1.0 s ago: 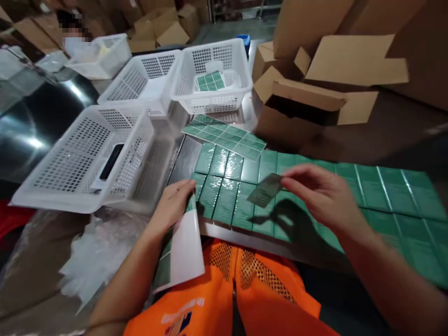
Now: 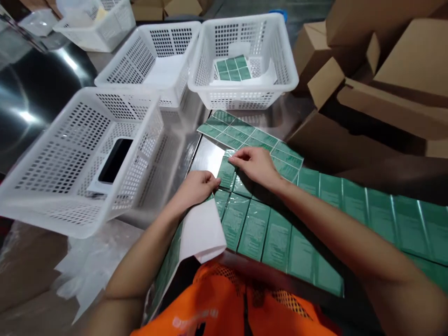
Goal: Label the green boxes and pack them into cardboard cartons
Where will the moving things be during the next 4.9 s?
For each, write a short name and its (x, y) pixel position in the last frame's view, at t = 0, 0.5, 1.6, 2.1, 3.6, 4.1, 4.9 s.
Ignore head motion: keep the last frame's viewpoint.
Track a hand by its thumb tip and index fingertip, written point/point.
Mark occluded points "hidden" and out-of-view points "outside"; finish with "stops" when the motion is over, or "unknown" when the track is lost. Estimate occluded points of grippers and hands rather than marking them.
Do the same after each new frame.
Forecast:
partly used sheet of green labels: (193, 238) (196, 234) (157, 310) (161, 311) (227, 262) (195, 288) (215, 254)
green label sticker: hidden hidden hidden hidden (266, 272) (292, 216) (250, 179)
left hand: (222, 179)/(215, 191) (222, 181)/(212, 190) (171, 212)/(161, 233) (176, 219)/(167, 235) (227, 232)/(222, 218) (231, 195)/(226, 196) (237, 187)/(229, 197)
right hand: (229, 159)/(232, 162) (230, 160)/(233, 163) (249, 169)/(252, 164) (290, 179)/(280, 168) (237, 292)/(237, 287) (289, 194)/(291, 194) (250, 168)/(254, 172)

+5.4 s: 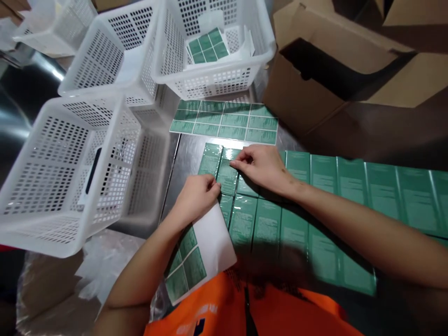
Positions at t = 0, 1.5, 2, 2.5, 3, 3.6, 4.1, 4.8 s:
partly used sheet of green labels: (199, 252) (205, 241) (204, 260) (216, 312) (214, 278) (213, 257) (224, 248) (224, 246)
green label sticker: (227, 175) (227, 165) stops
green label sticker: hidden (230, 251) (240, 274) (259, 307) (288, 223) (253, 177) stops
left hand: (218, 184)/(212, 194) (134, 185)/(148, 178) (173, 264)/(163, 239) (184, 254)/(176, 248) unknown
right hand: (231, 162)/(237, 165) (233, 250)/(235, 229) (243, 266)/(242, 255) (287, 313)/(275, 320) (314, 216)/(309, 208) (254, 163)/(258, 162) (251, 160)/(255, 163) (250, 163)/(256, 149)

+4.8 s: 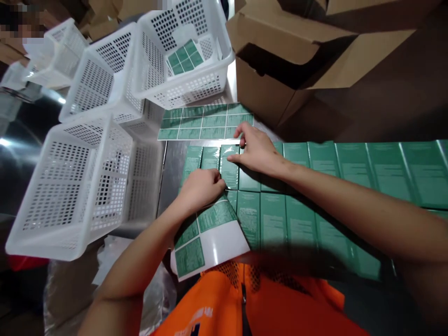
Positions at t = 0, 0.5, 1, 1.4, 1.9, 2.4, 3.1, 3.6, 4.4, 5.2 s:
partly used sheet of green labels: (208, 237) (210, 240) (204, 246) (198, 335) outside outside (234, 298) (215, 261) (208, 248) (219, 237)
green label sticker: hidden (204, 228) outside (259, 236) (274, 232) (274, 230) (253, 238) hidden hidden hidden
green label sticker: hidden hidden hidden hidden hidden hidden (226, 238) (224, 226) (252, 170) (250, 171)
left hand: (221, 181)/(219, 188) (175, 187)/(174, 180) (165, 198)/(167, 190) (238, 238)/(238, 231) (265, 245)/(255, 258) (263, 245)/(256, 260) (210, 204)/(215, 194) (219, 217)/(214, 191) (241, 182)/(235, 187) (243, 181)/(235, 191)
right hand: (228, 158)/(232, 145) (217, 213)/(222, 194) outside (263, 220)/(273, 209) (280, 212)/(284, 215) (278, 212)/(282, 216) (253, 259)/(255, 235) (229, 254)/(219, 254) (258, 157)/(262, 154) (252, 155)/(257, 159)

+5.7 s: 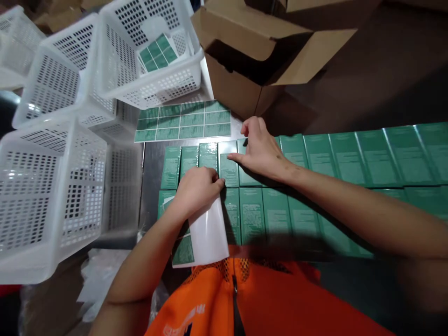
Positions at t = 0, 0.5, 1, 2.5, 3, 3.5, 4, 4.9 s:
partly used sheet of green labels: (201, 233) (192, 232) (168, 298) (194, 245) (209, 263) (217, 251) (225, 250) (218, 250)
green label sticker: hidden hidden (204, 281) (362, 323) (256, 166) (248, 163) stops
left hand: (220, 180)/(216, 188) (140, 173)/(148, 175) (140, 293)/(140, 244) (166, 202)/(161, 205) (246, 179)/(239, 185) (247, 175)/(236, 183) (246, 179)/(236, 189) (239, 179)/(234, 187)
right hand: (229, 156)/(237, 137) (213, 247)/(225, 196) (214, 266)/(209, 243) unknown

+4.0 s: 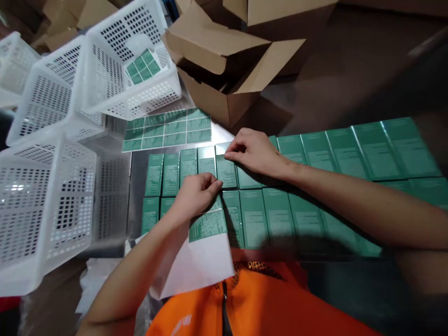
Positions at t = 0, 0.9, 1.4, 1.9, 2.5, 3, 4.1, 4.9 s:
partly used sheet of green labels: (199, 252) (195, 253) (187, 264) (178, 278) (167, 274) (147, 279) (154, 315) (166, 309)
rows of green boxes: (277, 189) (277, 189) (277, 189) (249, 181) (216, 182) (198, 192) stops
green label sticker: (225, 169) (228, 169) (227, 167) (227, 163) (180, 169) (122, 195) hidden hidden
green label sticker: hidden hidden hidden (171, 274) (161, 263) (141, 268) (166, 233) (175, 228)
green label sticker: hidden hidden hidden hidden hidden (144, 238) (163, 268) (177, 263)
right hand: (225, 154)/(226, 154) (227, 157)/(229, 140) (369, 130)/(396, 102) (420, 167)/(429, 173) (322, 172)/(337, 179) (174, 260)/(176, 240) (170, 216)/(177, 215) (181, 210)/(184, 206)

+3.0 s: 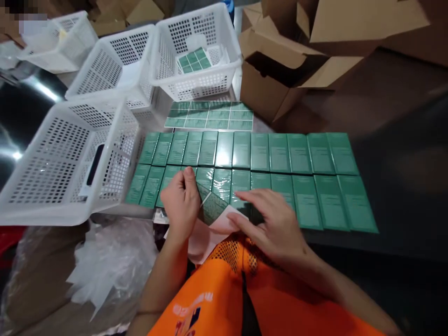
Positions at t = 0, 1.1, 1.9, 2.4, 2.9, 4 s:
partly used sheet of green labels: (210, 222) (198, 264) (205, 264) (193, 243) (179, 217) (199, 207)
green label sticker: (214, 207) (217, 194) (220, 195) (217, 181) stops
green label sticker: (202, 191) (205, 228) (214, 228) (195, 209) (208, 208) (226, 150)
left hand: (188, 169)/(187, 190) (211, 203)/(206, 216) (215, 205)/(209, 217) (180, 185)/(186, 183) (180, 188)/(176, 175) (219, 158)/(213, 168)
right hand: (238, 209)/(240, 194) (220, 182)/(225, 183) (224, 182)/(229, 178) (202, 217)/(204, 202) (205, 243)/(202, 247) (226, 137)/(229, 141)

